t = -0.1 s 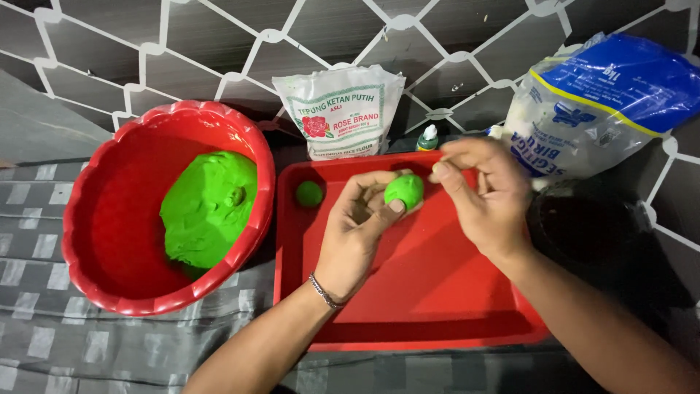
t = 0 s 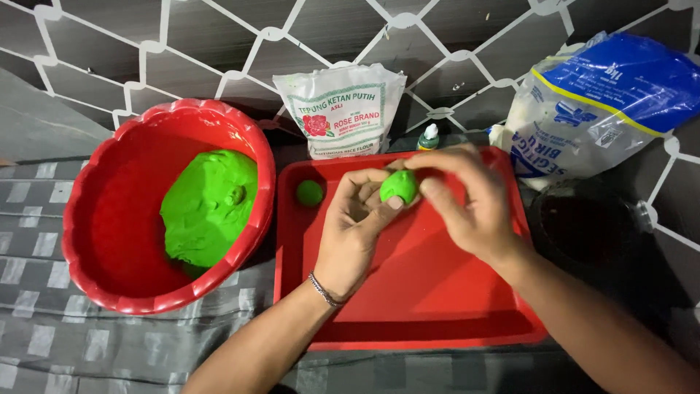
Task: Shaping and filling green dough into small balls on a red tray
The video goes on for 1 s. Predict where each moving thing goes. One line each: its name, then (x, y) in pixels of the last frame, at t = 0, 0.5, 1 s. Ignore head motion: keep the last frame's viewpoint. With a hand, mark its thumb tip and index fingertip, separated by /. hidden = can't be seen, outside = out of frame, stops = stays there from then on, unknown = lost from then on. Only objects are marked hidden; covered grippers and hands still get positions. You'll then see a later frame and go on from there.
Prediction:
green dough ball: (399, 188) (403, 202) (405, 200)
left hand: (399, 201)/(389, 171) (393, 198)/(396, 174) (392, 188)/(408, 174)
right hand: (422, 182)/(412, 157) (409, 195)/(402, 177) (405, 200)/(403, 186)

